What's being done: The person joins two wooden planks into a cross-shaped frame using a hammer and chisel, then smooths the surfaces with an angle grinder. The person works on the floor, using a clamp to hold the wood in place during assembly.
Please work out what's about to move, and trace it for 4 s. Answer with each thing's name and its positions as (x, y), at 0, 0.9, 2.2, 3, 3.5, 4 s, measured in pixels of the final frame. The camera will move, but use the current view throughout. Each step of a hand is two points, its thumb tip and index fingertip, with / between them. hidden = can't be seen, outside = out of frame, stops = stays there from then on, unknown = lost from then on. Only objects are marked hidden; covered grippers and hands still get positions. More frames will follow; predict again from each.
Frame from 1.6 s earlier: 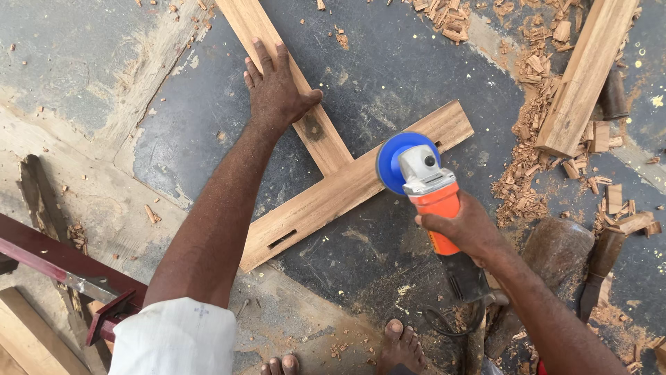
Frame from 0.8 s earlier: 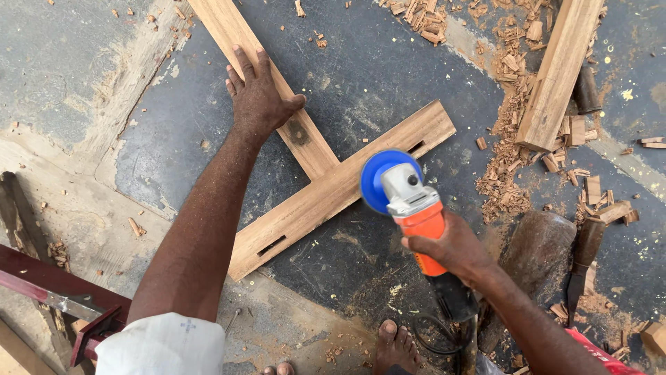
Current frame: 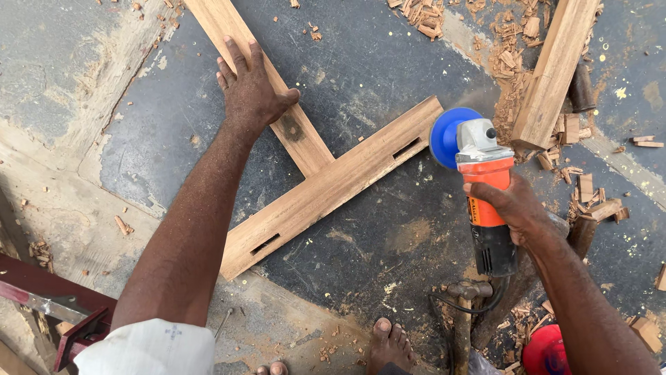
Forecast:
orange angle grinder with blue disc: (485, 182) (422, 207) (434, 190) (417, 241) (303, 281) (363, 249)
T-shaped wooden frame: (295, 132) (297, 131) (294, 133) (312, 121) stops
left hand: (296, 95)/(252, 43) (297, 92)/(255, 40) (296, 97)/(252, 43) (309, 86)/(283, 72) (302, 92)/(281, 53) (302, 94)/(279, 62)
right hand: (469, 190)/(475, 176) (406, 225)/(417, 204) (417, 205)/(424, 186) (400, 258)/(409, 231) (295, 309)/(308, 269) (347, 271)/(363, 241)

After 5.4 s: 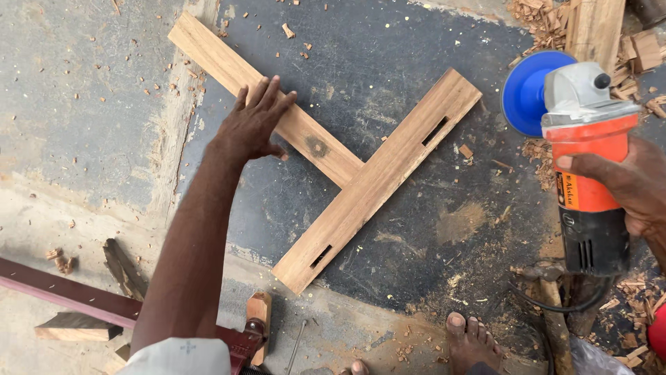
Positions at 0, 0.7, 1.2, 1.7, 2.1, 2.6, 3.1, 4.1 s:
orange angle grinder with blue disc: (589, 151) (498, 244) (311, 205) (361, 227) (420, 241) (480, 253) (392, 218) (427, 250)
T-shaped wooden frame: (318, 148) (374, 172) (390, 167) (382, 172) (362, 173) (367, 171) (356, 173) (377, 164)
left hand: (291, 152)/(290, 90) (252, 191)/(233, 142) (220, 184)/(208, 148) (208, 190)/(202, 150) (203, 192)/(198, 151) (201, 192)/(197, 153) (196, 192)/(191, 153) (210, 188)/(205, 149)
right hand: (548, 172)/(557, 148) (476, 258)/(483, 232) (305, 235)/(319, 204) (345, 253)/(363, 220) (400, 262)/(414, 232) (453, 267)/(465, 236) (379, 241)/(395, 212) (408, 267)/(423, 241)

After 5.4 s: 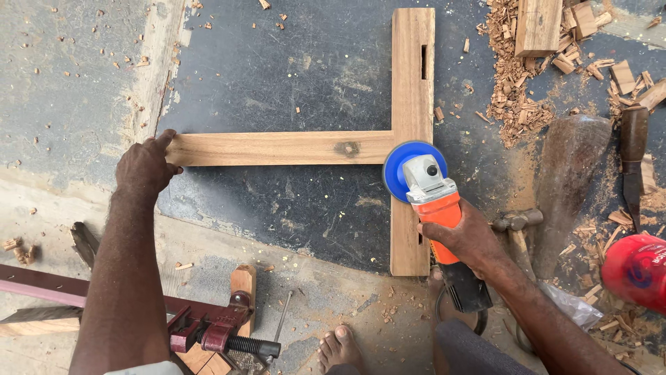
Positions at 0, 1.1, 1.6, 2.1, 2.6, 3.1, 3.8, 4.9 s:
orange angle grinder with blue disc: (439, 214) (549, 146) (543, 160) (536, 176) (528, 195) (362, 182) (294, 197) (321, 186)
T-shaped wooden frame: (348, 148) (255, 74) (287, 121) (336, 134) (358, 116) (372, 103) (379, 104) (380, 100)
left hand: (181, 174)/(174, 135) (222, 123)/(191, 68) (260, 137)/(268, 134) (299, 137)/(300, 85) (325, 153)/(300, 113) (245, 208)/(222, 168) (255, 204)/(233, 173) (257, 205)/(234, 173)
right hand: (424, 230)/(436, 209) (417, 258)/(426, 246) (419, 245)/(427, 231) (449, 182)/(454, 165) (507, 203)/(512, 183) (353, 204)/(359, 183) (291, 223)/(296, 193) (314, 210)/(323, 185)

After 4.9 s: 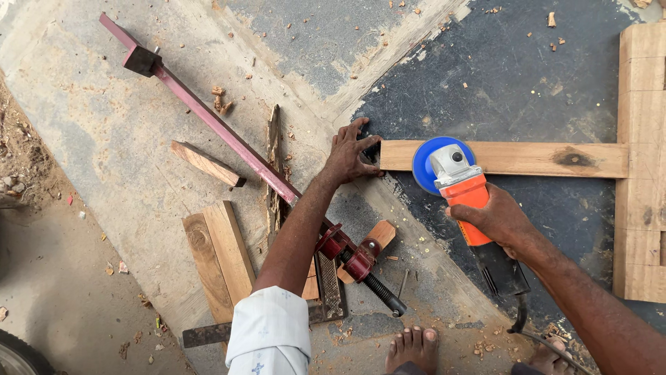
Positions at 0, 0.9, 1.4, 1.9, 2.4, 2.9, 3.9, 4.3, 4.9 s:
orange angle grinder with blue disc: (466, 198) (443, 197) (494, 198) (573, 207) (462, 197) (508, 212) (598, 215) (528, 202) (646, 208)
T-shaped wooden frame: (571, 158) (562, 158) (549, 157) (537, 160) (571, 157) (569, 155) (530, 156) (545, 156) (539, 154)
left hand: (382, 180)/(381, 142) (369, 177)/(370, 142) (362, 177)/(362, 142) (361, 179)/(360, 142) (376, 175)/(375, 140) (374, 175)/(372, 138) (360, 178)/(356, 143) (357, 177)/(355, 142) (354, 175)/(353, 140)
right hand: (451, 214)/(462, 198) (429, 215)/(439, 197) (476, 213)/(486, 199) (551, 215)/(560, 207) (445, 212)/(456, 194) (490, 222)/(498, 209) (574, 220)/(587, 208) (510, 213)/(517, 200) (624, 210)/(627, 203)

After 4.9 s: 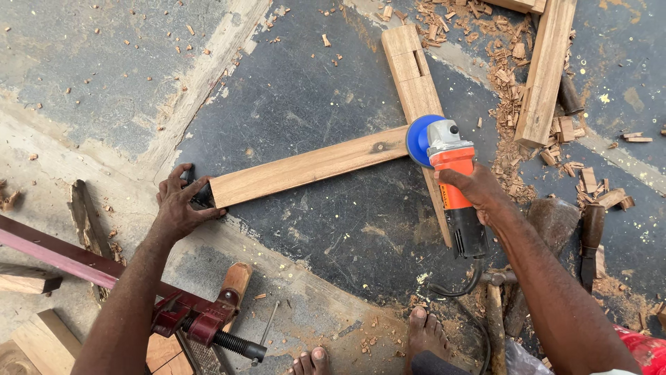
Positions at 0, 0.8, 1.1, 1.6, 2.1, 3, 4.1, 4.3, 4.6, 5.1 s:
orange angle grinder with blue disc: (455, 171) (335, 222) (388, 220) (444, 208) (348, 207) (442, 201) (428, 212) (441, 212) (449, 207) (385, 198)
T-shaped wooden frame: (380, 147) (363, 164) (366, 163) (368, 163) (364, 163) (361, 163) (359, 163) (359, 162) (359, 163) (348, 166)
left hand: (224, 217)/(212, 183) (228, 211)/(223, 168) (231, 210)/(227, 168) (231, 210)/(227, 167) (229, 210)/(224, 168) (228, 211)/(223, 168) (224, 211)/(218, 169) stops
right hand: (440, 178)/(445, 170) (323, 243)/(335, 217) (373, 233)/(382, 216) (428, 215)/(435, 205) (336, 228)/(346, 207) (427, 209)/(434, 197) (413, 221)/(419, 207) (427, 220)/(433, 208) (430, 215)/(434, 205) (369, 215)/(380, 197)

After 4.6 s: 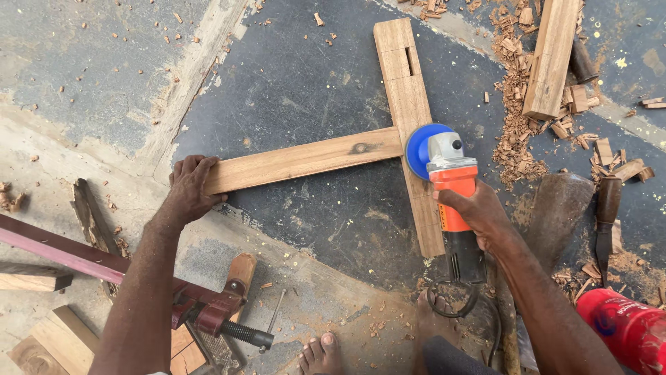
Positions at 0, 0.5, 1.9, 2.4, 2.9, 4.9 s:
orange angle grinder with blue disc: (455, 187) (388, 182) (477, 248) (356, 266) (415, 233) (360, 277)
T-shaped wooden frame: (361, 147) (350, 151) (341, 130) (347, 126) (352, 125) (352, 122)
left hand: (226, 202)/(217, 161) (223, 203)/(216, 161) (281, 77)/(250, 49) (330, 72)/(283, 50) (337, 71)/(298, 60) (330, 68)/(312, 72)
right hand: (435, 197)/(439, 187) (372, 200)/(383, 181) (461, 259)/(465, 244) (353, 293)/(359, 257) (396, 250)/(407, 229) (358, 303)/(365, 269)

